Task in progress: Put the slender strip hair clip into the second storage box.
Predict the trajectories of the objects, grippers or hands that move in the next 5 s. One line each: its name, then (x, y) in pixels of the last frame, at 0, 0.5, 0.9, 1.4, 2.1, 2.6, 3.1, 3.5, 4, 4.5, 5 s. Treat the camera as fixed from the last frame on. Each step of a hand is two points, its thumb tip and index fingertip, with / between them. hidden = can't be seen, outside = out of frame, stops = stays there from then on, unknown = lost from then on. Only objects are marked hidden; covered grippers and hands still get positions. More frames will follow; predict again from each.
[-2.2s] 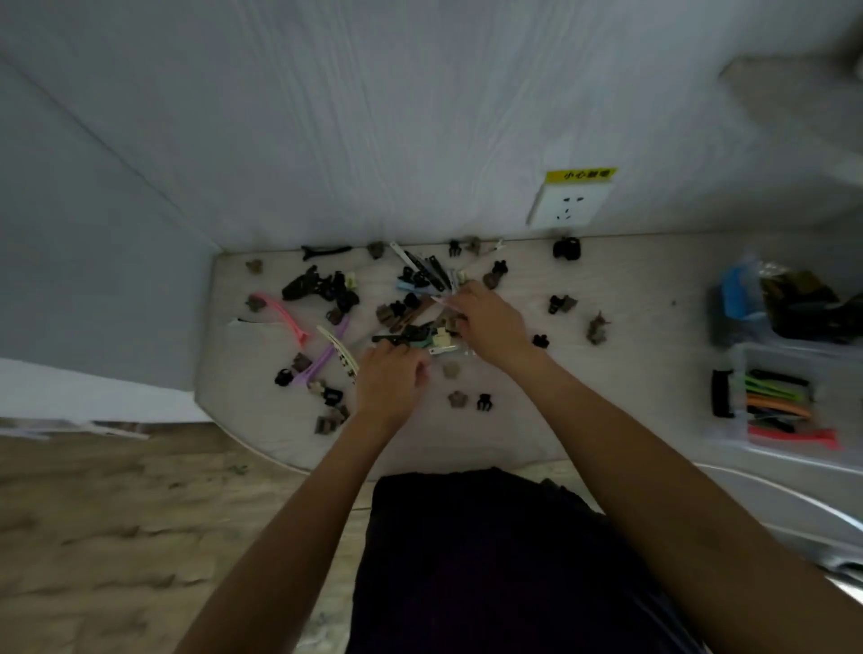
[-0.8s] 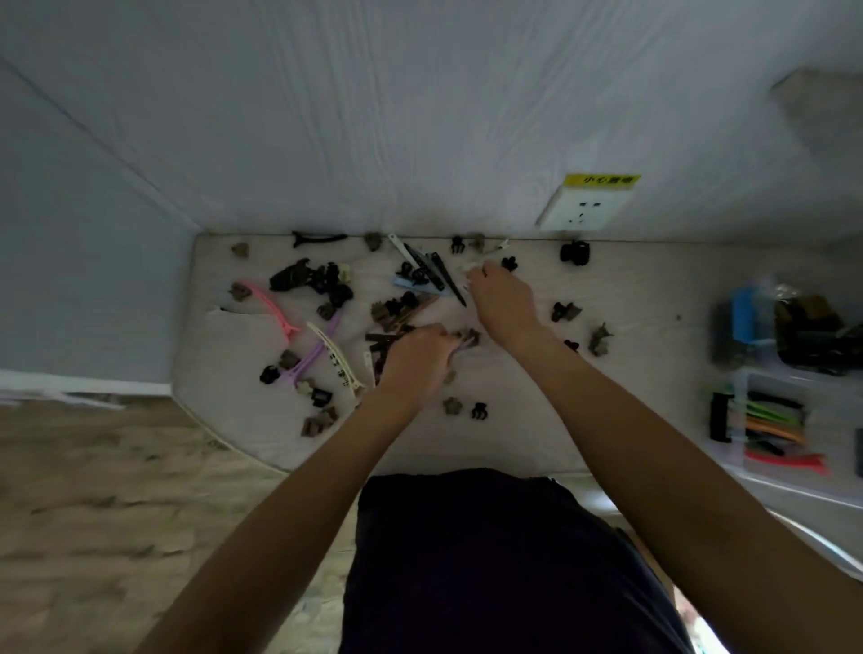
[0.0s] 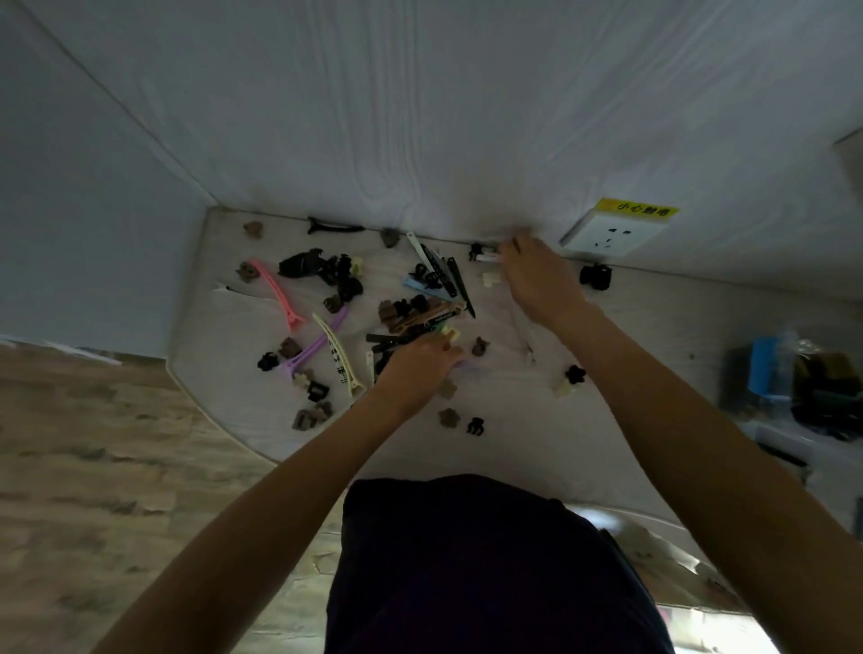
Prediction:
bunch of pale slim hair clips: (461, 360) (434, 263) (446, 284) (448, 283) (431, 285) (435, 281) (493, 279) (734, 440) outside (786, 502) (775, 495)
bunch of white slim hair clips: (491, 256) (495, 264) (514, 313) (500, 302) (457, 279) (485, 273) (614, 353) outside (768, 480) (768, 493) (768, 506)
left hand: (453, 357)/(458, 353) (415, 270)/(417, 261) (438, 288)/(438, 267) (440, 292)/(432, 277) (429, 298)/(419, 275) (438, 288)/(426, 274) (489, 284)/(481, 272) (738, 449)/(733, 432) outside/(818, 474) (781, 491)/(799, 463) (536, 378)/(527, 354)
right hand: (516, 263)/(509, 252) (526, 278)/(523, 256) (525, 321)/(533, 314) (500, 317)/(508, 317) (459, 288)/(472, 277) (489, 283)/(503, 288) (595, 343)/(618, 369) (848, 533)/outside (775, 510)/(785, 467) (839, 536)/(822, 516) (646, 423)/(627, 409)

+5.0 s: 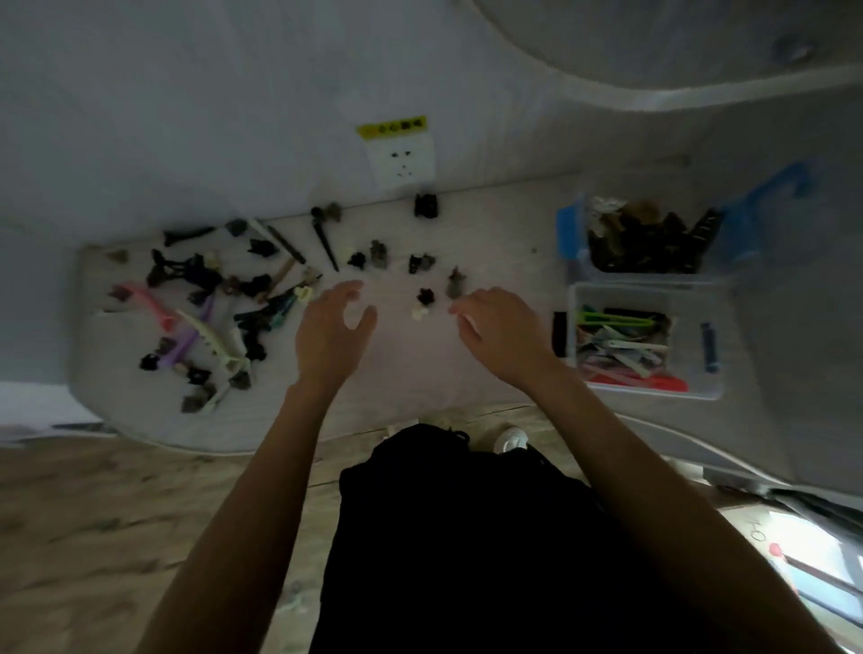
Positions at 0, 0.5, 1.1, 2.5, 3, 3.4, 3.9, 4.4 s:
black pointed hair clip: (325, 241) (325, 241) (327, 246) (321, 226) (278, 221) (292, 246) (258, 319) (268, 325)
left hand: (368, 304)/(361, 287) (286, 303)/(286, 272) (281, 288)/(288, 279) (292, 261)/(280, 260) (212, 236)/(218, 249) (203, 254)/(214, 268) (162, 316)/(172, 324) (225, 366)/(218, 366)
right hand: (462, 311)/(452, 306) (322, 251)/(309, 240) (329, 249)/(338, 247) (318, 234)/(326, 231) (273, 238)/(284, 225) (289, 257)/(305, 264) (253, 336)/(262, 334) (272, 336)/(280, 319)

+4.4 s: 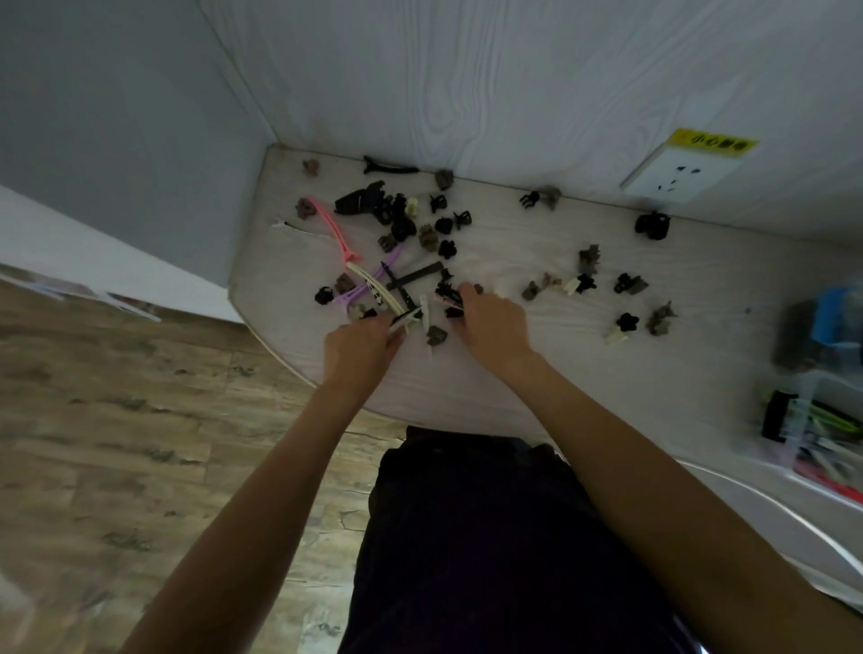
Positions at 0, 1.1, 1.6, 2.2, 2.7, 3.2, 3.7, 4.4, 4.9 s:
cream long hair clip: (378, 287) (378, 287) (391, 264) (376, 262) (359, 235) (375, 239) (589, 291) outside outside
black pointed hair clip: (450, 295) hidden hidden hidden (430, 254) (416, 262) (731, 367) (838, 445) hidden
left hand: (401, 326)/(387, 321) (365, 273)/(352, 266) (381, 276)/(368, 268) (363, 289)/(356, 280) (352, 270)/(342, 270) (377, 267)/(359, 279) (546, 296)/(531, 313) outside/(855, 392) (845, 452)/outside
right hand: (456, 310)/(464, 293) (444, 320)/(433, 297) (448, 264)/(462, 262) (427, 254)/(425, 230) (430, 260)/(445, 246) (403, 275)/(418, 282) (705, 367)/(703, 383) (855, 467)/(854, 433) outside

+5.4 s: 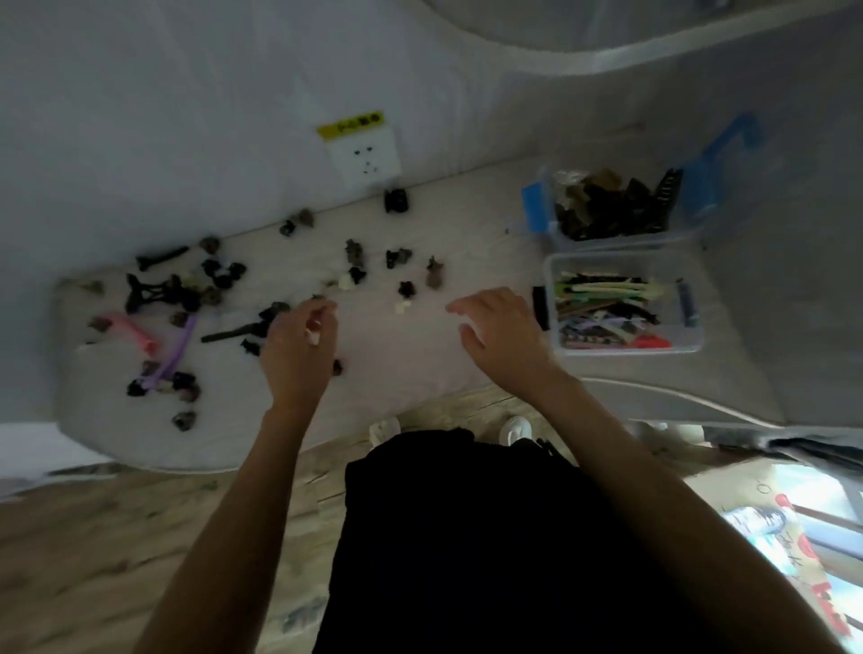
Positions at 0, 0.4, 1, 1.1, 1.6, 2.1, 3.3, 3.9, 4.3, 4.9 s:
pink long hair clip: (134, 332) (134, 332) (134, 332) (134, 332) (134, 332) (153, 324) (233, 310) (281, 296) (448, 269) (660, 286)
purple long hair clip: (171, 356) (171, 356) (171, 356) (174, 353) (189, 341) (95, 298) (208, 326) (261, 306) (434, 279) (647, 299)
black long hair clip: (162, 256) (162, 256) (162, 256) (162, 256) (162, 256) (162, 256) (277, 297) (366, 275) (607, 284) hidden
dark brown flat hair clip: (229, 333) (246, 330) (214, 337) (157, 328) (175, 334) hidden hidden hidden hidden hidden
left hand: (324, 308)/(327, 303) (239, 347)/(238, 324) (215, 329)/(210, 325) (161, 324)/(157, 322) (187, 350)/(171, 330) (89, 309)/(84, 309) (189, 329)/(187, 318) (243, 305)/(244, 298) (432, 277)/(429, 266) (636, 296)/(653, 262)
right hand: (464, 321)/(448, 303) (358, 304)/(352, 280) (255, 330)/(250, 313) (249, 325)/(239, 311) (251, 292)/(256, 293) (194, 275)/(187, 264) (270, 294)/(284, 281) (365, 284)/(376, 282) (592, 281)/(597, 290) (680, 327)/(683, 300)

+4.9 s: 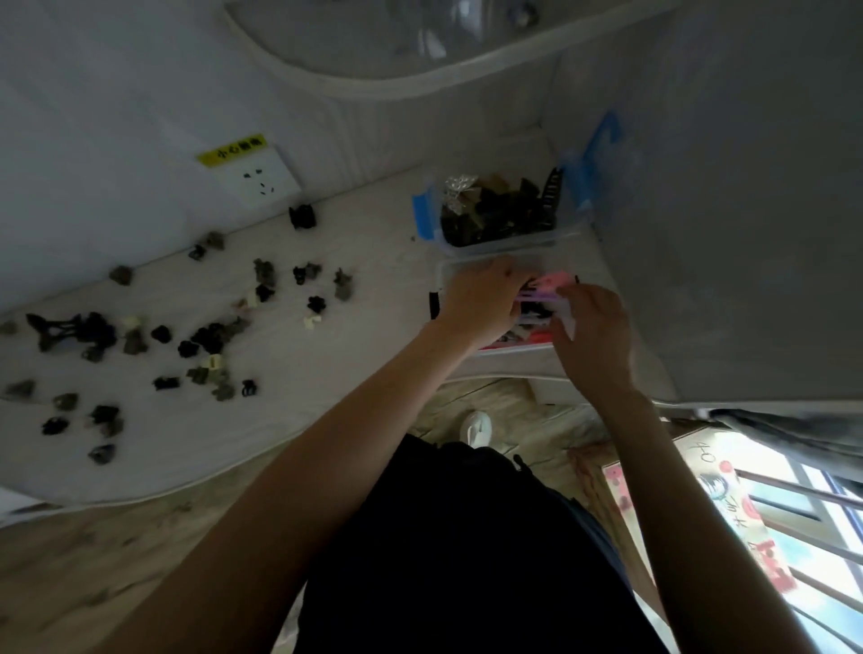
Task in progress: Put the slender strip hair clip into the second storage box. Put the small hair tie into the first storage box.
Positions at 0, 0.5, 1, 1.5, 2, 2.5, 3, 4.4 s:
pink long hair clip: (550, 282) (504, 296) stops
purple long hair clip: (539, 295) (506, 319) stops
large black looped claw clip: (58, 329) (58, 329) (58, 329) (58, 329) (58, 329) (140, 301) (148, 307) (148, 307)
bunch of small claw clips: (209, 351) (209, 351) (209, 351) (189, 337) (160, 356) (150, 347) (180, 357) (180, 357)
left hand: (518, 295)/(532, 261) (362, 311)/(361, 286) (121, 425)/(53, 432) (150, 359)/(123, 333) (23, 383)/outside (129, 354)/(101, 311) (126, 358)/(135, 345) (451, 293)/(463, 276)
right hand: (560, 321)/(563, 295) (458, 312)/(450, 308) (207, 409)/(179, 382) (189, 378)/(183, 354) (106, 339)/(91, 299) (160, 328)/(162, 287) (230, 310)/(232, 295) (511, 307)/(513, 293)

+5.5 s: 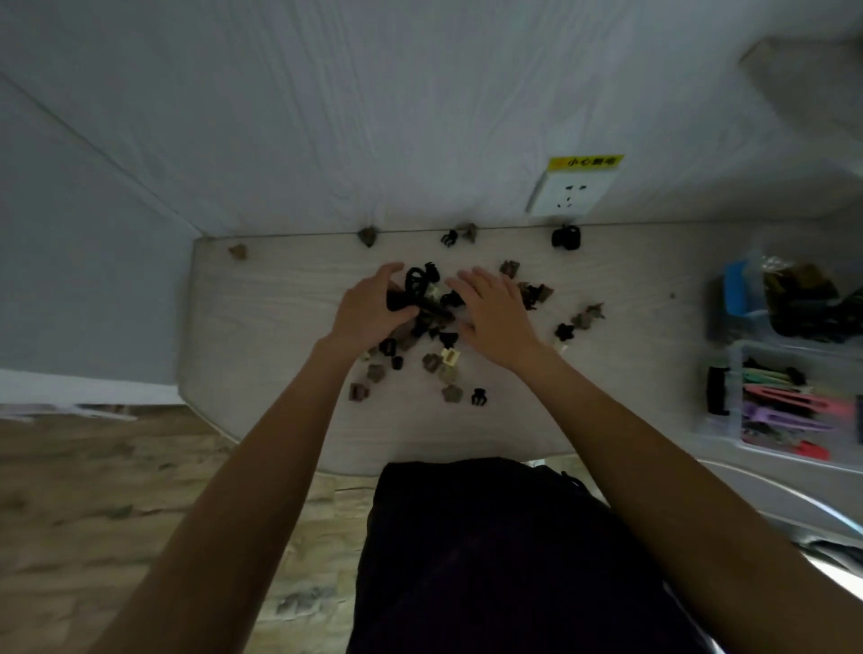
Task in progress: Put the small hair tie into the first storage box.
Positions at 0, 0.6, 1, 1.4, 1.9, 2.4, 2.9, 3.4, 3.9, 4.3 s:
large black looped claw clip: (414, 293) (396, 283) (428, 277) (772, 287) (848, 314) (813, 319) hidden hidden hidden hidden
black wavy hair clip: hidden (449, 304) (515, 290) outside outside hidden hidden hidden hidden hidden
black square claw clip: (566, 237) (566, 237) (566, 237) (566, 237) (566, 237) (566, 237) (566, 237) (566, 237) (556, 233) (438, 237)
bunch of small claw clips: (425, 344) (425, 344) (425, 344) (425, 344) (425, 344) (425, 344) (425, 344) (464, 333) stops
left hand: (420, 309)/(403, 265) (406, 293)/(389, 270) (434, 283)/(409, 265) (760, 304)/(750, 265) (815, 320)/(809, 311) (769, 305)/(779, 290) (443, 373)/(372, 326) (456, 350)/(424, 317) (276, 277)/(240, 258) (306, 249)/(292, 239)
right hand: (460, 315)/(450, 276) (455, 313)/(441, 281) (494, 295)/(498, 278) (847, 328)/(853, 315) outside (855, 309)/(830, 295) (544, 363)/(566, 292) (486, 357)/(489, 307) (521, 248)/(531, 227) (425, 247)/(424, 237)

